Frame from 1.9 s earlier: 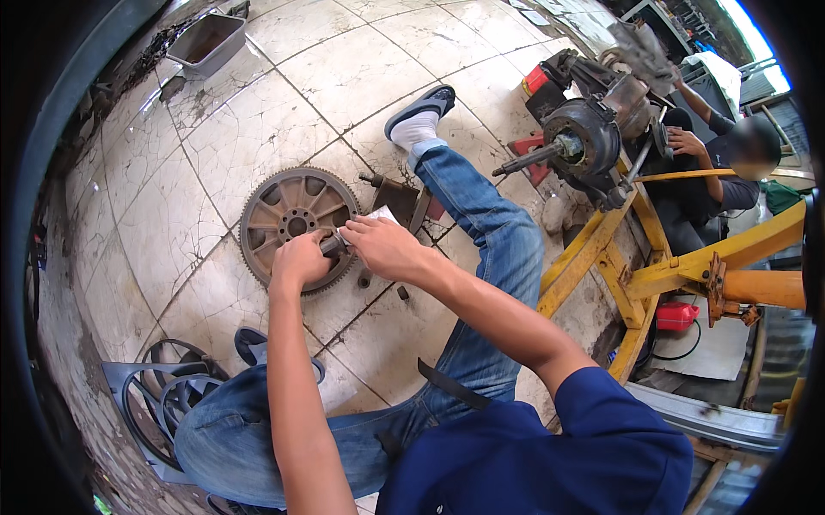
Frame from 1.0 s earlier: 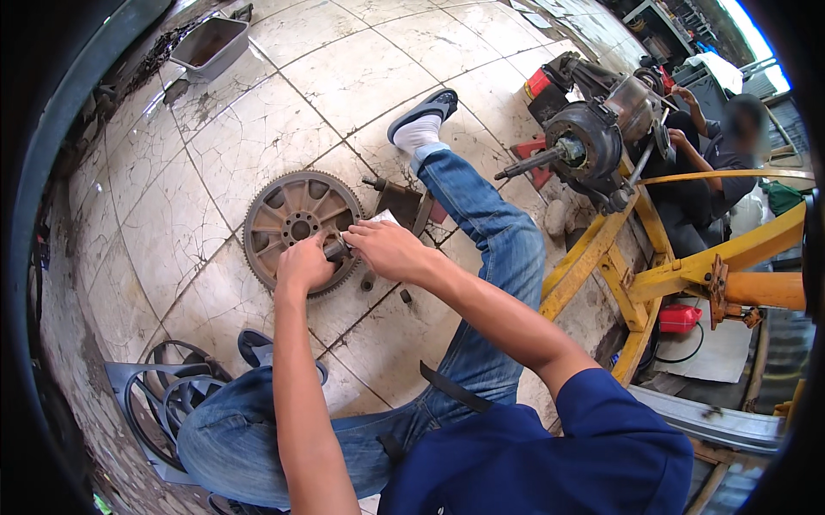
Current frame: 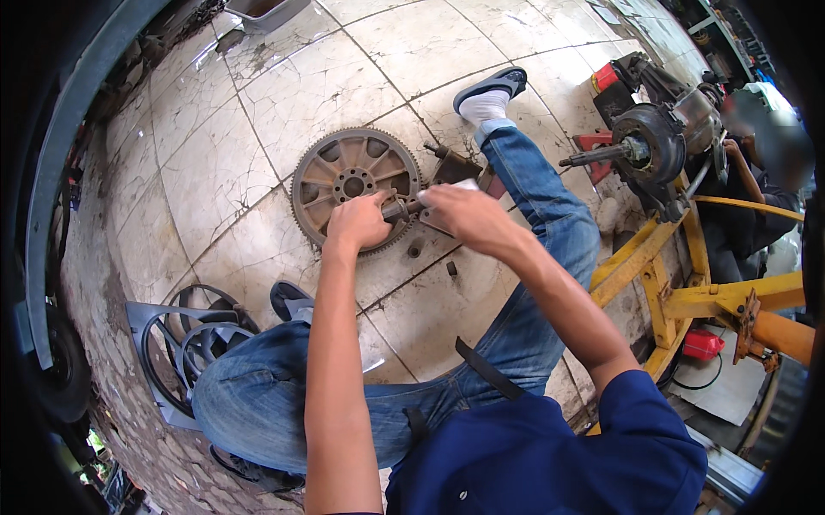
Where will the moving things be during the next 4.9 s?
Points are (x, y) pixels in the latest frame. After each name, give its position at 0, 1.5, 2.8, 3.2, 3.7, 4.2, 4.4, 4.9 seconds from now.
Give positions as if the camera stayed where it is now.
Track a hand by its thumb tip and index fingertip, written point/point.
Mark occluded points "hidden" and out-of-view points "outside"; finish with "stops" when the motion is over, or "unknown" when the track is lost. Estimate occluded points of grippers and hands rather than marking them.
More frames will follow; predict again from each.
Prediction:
white piece of sandpaper: (451, 189) (452, 183) hidden hidden (432, 173) (428, 193) (448, 173) (441, 172)
right hand: (440, 211)/(427, 194) (431, 210)/(425, 202) (414, 207)/(413, 208) (421, 208)/(420, 209) (443, 189)/(431, 170) (444, 206)/(438, 202) (436, 208)/(420, 187) (452, 189)/(443, 170)

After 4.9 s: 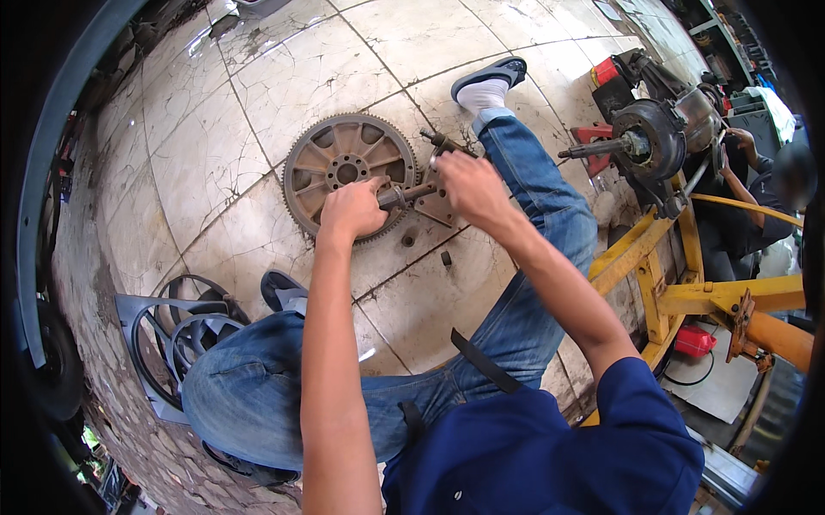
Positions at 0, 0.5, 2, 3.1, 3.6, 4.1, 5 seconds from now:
white piece of sandpaper: (436, 161) (437, 178) (440, 179) (406, 197) (423, 183) (440, 169) hidden
right hand: (447, 179)/(438, 159) (426, 219)/(407, 190) (428, 208)/(400, 191) (404, 234)/(404, 194) (410, 229)/(404, 191) (415, 228)/(397, 186) (410, 232)/(410, 198)

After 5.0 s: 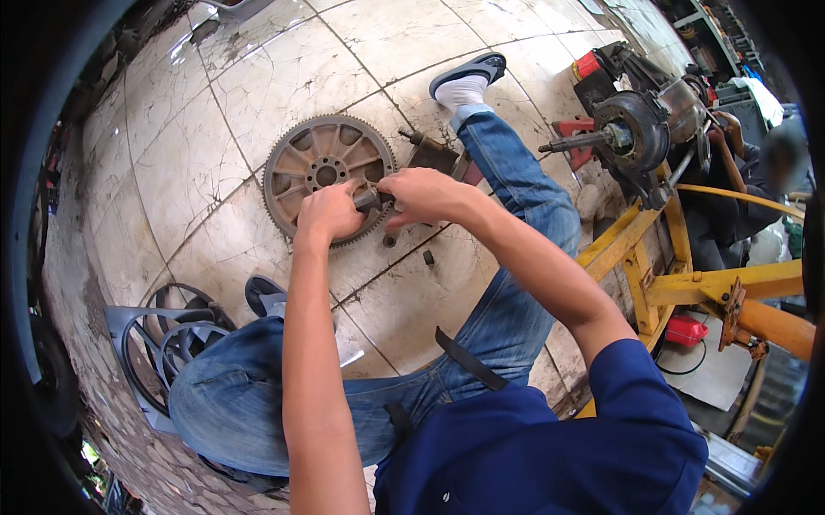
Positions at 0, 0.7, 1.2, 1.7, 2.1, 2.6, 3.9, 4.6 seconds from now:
right hand: (393, 230)/(392, 196) (397, 232)/(393, 201) (395, 225)/(396, 197) (390, 226)/(393, 203) (389, 227)/(392, 206) (400, 227)/(399, 202) (388, 213)/(375, 179) (393, 220)/(382, 189)

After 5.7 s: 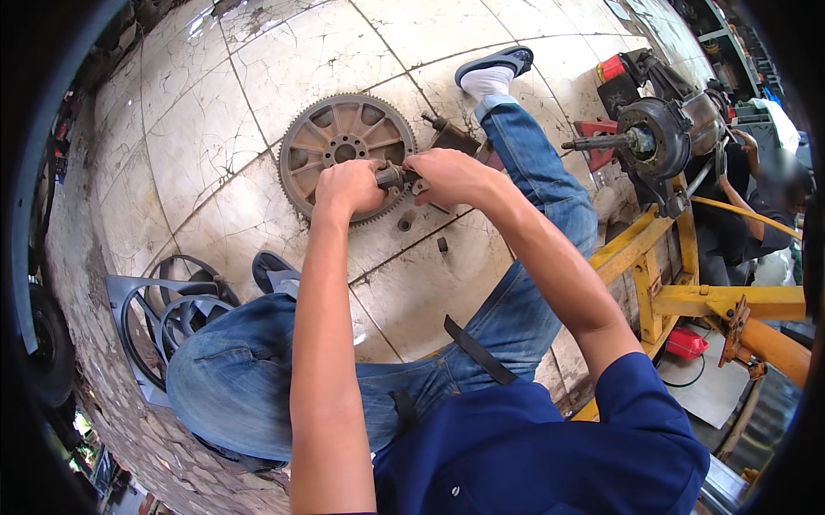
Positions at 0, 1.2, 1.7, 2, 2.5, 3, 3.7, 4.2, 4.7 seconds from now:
dark cylindrical metal shaft part: (389, 178) (407, 165) (395, 175) (389, 180) (392, 186) (390, 177) (388, 183) stops
right hand: (419, 205)/(417, 181) (437, 177)/(423, 157) (427, 184)/(411, 166) (416, 202)/(411, 184) (419, 212)/(417, 193) (418, 214)/(421, 194) (415, 215)/(416, 194) (414, 211)/(409, 193) (412, 197)/(409, 189)

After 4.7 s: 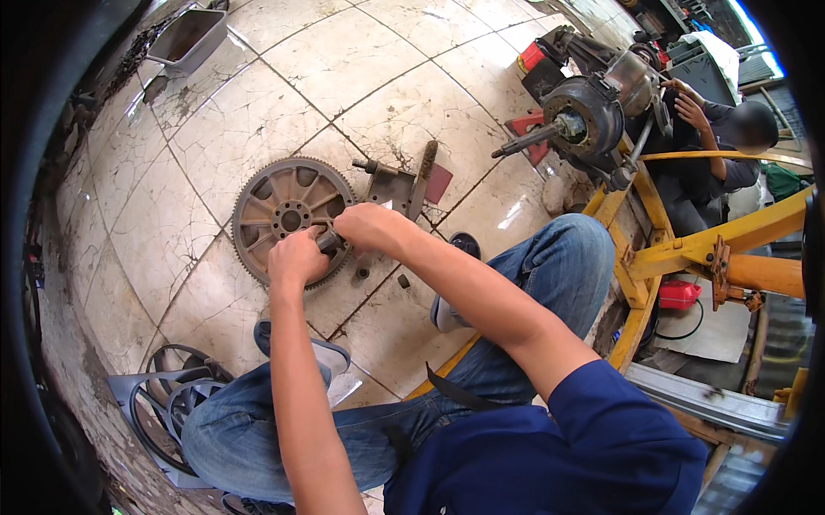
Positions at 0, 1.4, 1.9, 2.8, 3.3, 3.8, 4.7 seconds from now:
white piece of sandpaper: hidden (355, 224) (347, 218) (336, 214) (338, 217) hidden hidden
right hand: (359, 247)/(354, 241) (375, 257)/(351, 211) (367, 236)/(347, 205) (364, 231)/(338, 211) (363, 242)/(341, 216) (370, 248)/(350, 229) (352, 250)/(346, 230)

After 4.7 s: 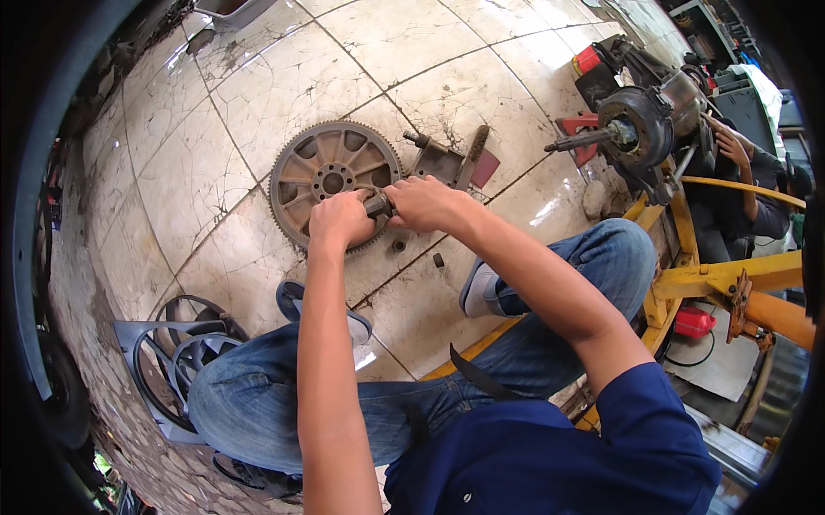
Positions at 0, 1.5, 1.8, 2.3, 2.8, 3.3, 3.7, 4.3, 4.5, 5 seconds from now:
right hand: (396, 219)/(391, 198) (411, 209)/(392, 190) (416, 210)/(395, 200) (419, 214)/(394, 203) (406, 208)/(389, 200) (415, 213)/(393, 193) (415, 213)/(404, 213) stops

